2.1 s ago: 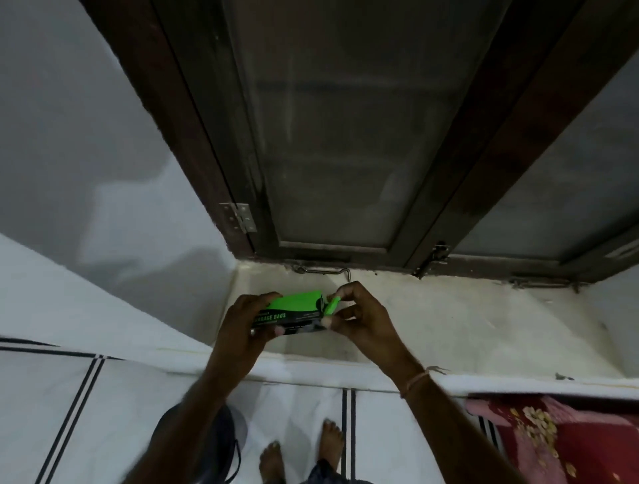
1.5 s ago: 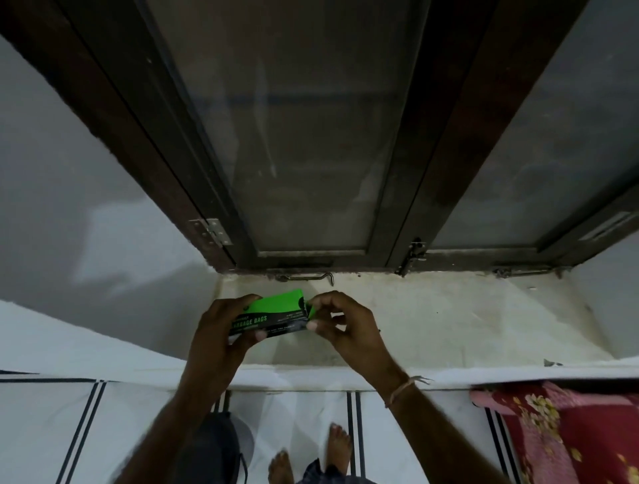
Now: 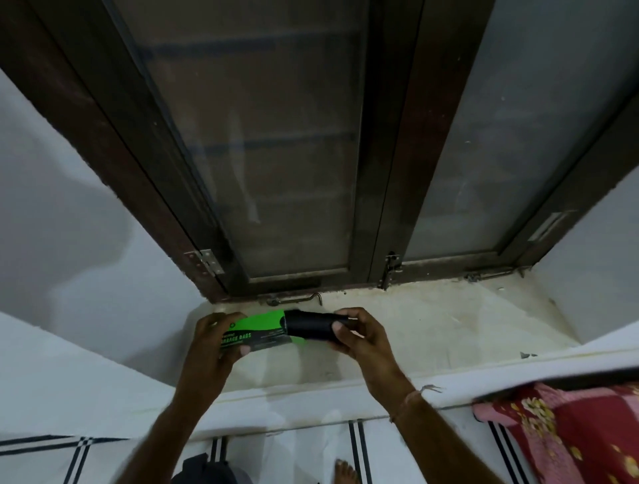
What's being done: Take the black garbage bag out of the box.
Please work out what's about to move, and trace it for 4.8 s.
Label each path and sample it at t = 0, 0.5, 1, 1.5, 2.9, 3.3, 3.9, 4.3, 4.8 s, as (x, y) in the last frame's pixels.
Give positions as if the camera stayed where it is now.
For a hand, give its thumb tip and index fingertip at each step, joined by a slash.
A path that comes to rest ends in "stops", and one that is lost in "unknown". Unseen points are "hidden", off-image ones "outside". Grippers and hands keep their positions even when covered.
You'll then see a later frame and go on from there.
roll of black garbage bags: (319, 325) (292, 331) (288, 363) (256, 396) (240, 427) (258, 418) (276, 431) stops
black garbage bag: hidden hidden hidden hidden (293, 409) (306, 400) (322, 410) (324, 409) (331, 413)
left hand: (246, 350)/(240, 322) (284, 321)/(284, 310) (270, 340)/(290, 334) (246, 350)/(271, 344) (243, 380)/(267, 375) (261, 377)/(285, 363) (274, 385)/(299, 375) (278, 384)/(303, 375) (272, 383)/(298, 377)
right hand: (337, 328)/(337, 319) (308, 344)/(313, 335) (313, 326)/(309, 341) (261, 350)/(269, 356) (298, 361)/(294, 367) (293, 355)/(295, 369) (307, 369)/(309, 382) (324, 367)/(316, 370) (311, 379)/(314, 393)

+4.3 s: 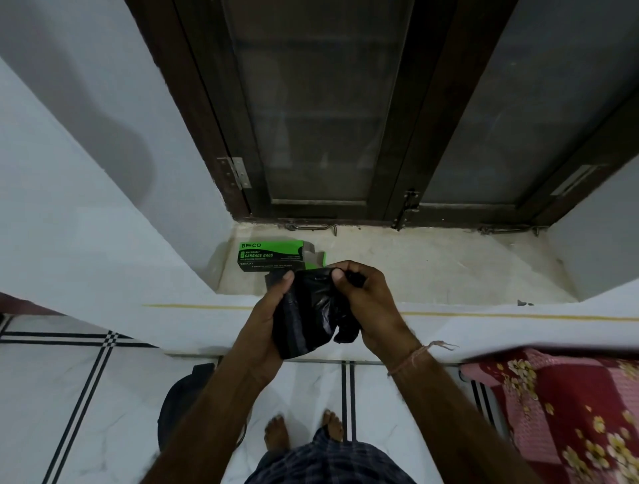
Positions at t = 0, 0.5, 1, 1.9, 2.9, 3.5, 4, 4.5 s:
roll of black garbage bags: (289, 315) (291, 315) (288, 315) (290, 319) (295, 322) (310, 317) (290, 304) (279, 298)
black garbage bag: (330, 305) (337, 308) (330, 306) (332, 310) (336, 313) (337, 302) (339, 318) (335, 328)
left hand: (294, 273)/(315, 275) (288, 272)/(311, 276) (283, 270)/(314, 276) (289, 278)/(314, 280) (293, 280)/(317, 287) (301, 278)/(322, 284) (280, 262)/(293, 269) (287, 261)/(287, 276)
right hand: (334, 273)/(326, 276) (323, 278)/(323, 292) (332, 280)/(319, 268) (314, 278)/(310, 280) (316, 283)/(315, 283) (325, 277)/(321, 282) (336, 272)/(340, 277) (325, 281)/(324, 286)

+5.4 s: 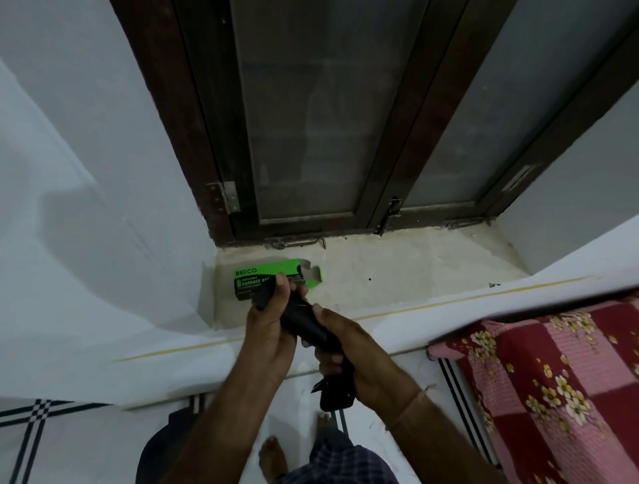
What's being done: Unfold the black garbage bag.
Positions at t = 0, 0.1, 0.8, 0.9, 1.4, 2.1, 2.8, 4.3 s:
green and black garbage bag box: (268, 277) (268, 277) (271, 275) (274, 274) (296, 277) (304, 280) (302, 281) (300, 293)
roll of black garbage bags: (298, 315) (297, 310) (335, 276) (337, 275) (343, 265) hidden hidden hidden
black garbage bag: (336, 384) (336, 380) (378, 311) (380, 307) (381, 297) (372, 296) (367, 291) (356, 313)
left hand: (289, 275)/(294, 286) (286, 274)/(295, 288) (275, 292)/(265, 263) (276, 290)/(268, 260) (306, 288)/(289, 264) (315, 293)/(291, 273) (315, 292)/(292, 270) (307, 308)/(294, 280)
right hand: (314, 309)/(302, 320) (313, 311)/(298, 308) (349, 267)/(344, 274) (349, 264)/(346, 274) (348, 263)/(338, 252) (341, 280)/(333, 265) (340, 280)/(336, 263) (331, 281)/(332, 283)

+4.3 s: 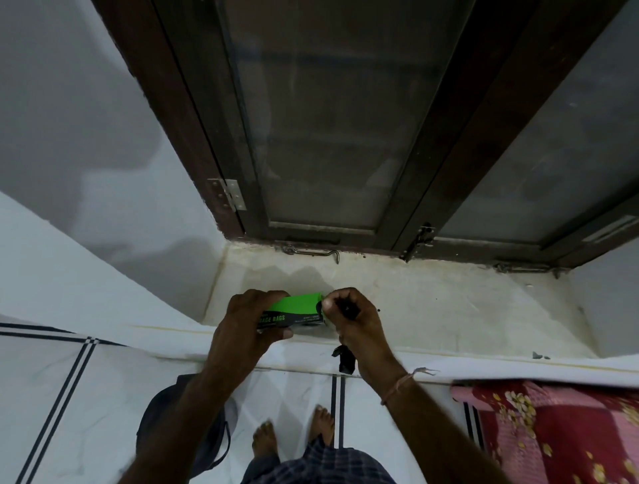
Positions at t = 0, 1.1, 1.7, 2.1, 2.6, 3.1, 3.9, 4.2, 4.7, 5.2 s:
green and black garbage bag box: (290, 311) (283, 289) stops
black garbage bag: (345, 349) (134, 461) outside outside outside outside outside outside outside outside
left hand: (290, 331)/(286, 295) (129, 432)/(154, 414) outside outside outside outside outside outside outside outside
right hand: (327, 306)/(327, 308) (139, 414)/(136, 416) outside outside outside outside outside outside outside outside

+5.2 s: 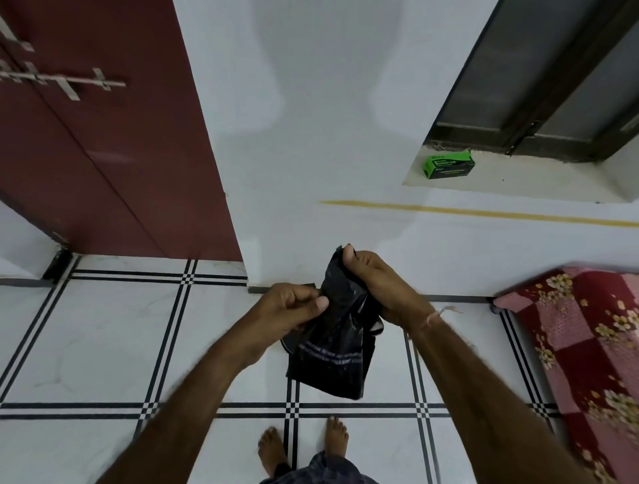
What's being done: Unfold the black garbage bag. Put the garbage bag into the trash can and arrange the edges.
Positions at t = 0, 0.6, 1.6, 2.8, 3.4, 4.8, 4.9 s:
black garbage bag: (335, 329) (324, 307) (322, 303) (307, 311) (309, 322) (325, 313) (319, 316)
left hand: (326, 296)/(335, 307) (329, 295)/(330, 302) (220, 302)/(229, 302) (253, 313)/(251, 291) (266, 323)/(263, 296) (314, 312)/(309, 297) (302, 319)/(297, 302)
right hand: (342, 246)/(344, 286) (324, 302)/(322, 308) (395, 280)/(388, 269) (353, 290)/(348, 290) (349, 315)/(354, 303) (339, 307)/(344, 300) (336, 308)/(341, 304)

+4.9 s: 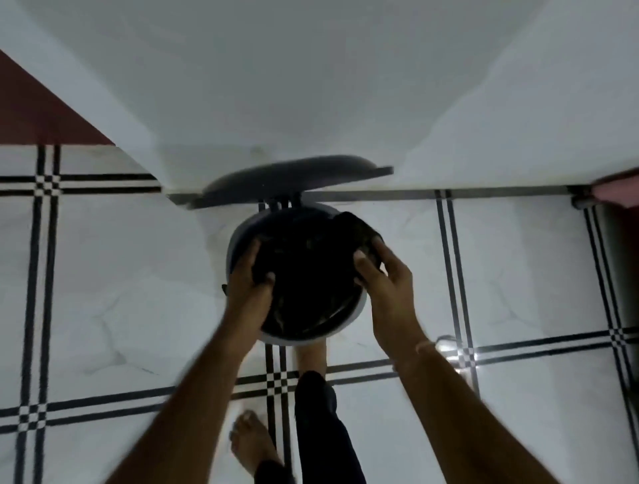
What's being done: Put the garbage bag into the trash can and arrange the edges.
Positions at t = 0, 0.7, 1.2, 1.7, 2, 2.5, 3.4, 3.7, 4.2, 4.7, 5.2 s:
black garbage bag: (312, 271) (295, 268) (297, 280) (294, 281) (299, 276) (295, 232) (298, 272) (301, 278) (303, 273) stops
left hand: (271, 278)/(257, 238) (205, 292)/(219, 278) (192, 269)/(200, 257) (184, 255)/(192, 252) (205, 269)/(217, 250) (225, 237)/(226, 212) (239, 316)/(242, 315) (233, 322)/(247, 323) (247, 332)/(248, 331) (262, 334)/(258, 337) (229, 311)/(253, 319)
right hand: (354, 256)/(363, 239) (378, 248)/(378, 234) (392, 250)/(382, 244) (385, 257)/(385, 256) (382, 267)/(364, 250) (357, 218)/(350, 197) (367, 280)/(364, 284) (375, 286)/(366, 297) (385, 294)/(373, 301) (359, 324)/(342, 325) (376, 299)/(371, 299)

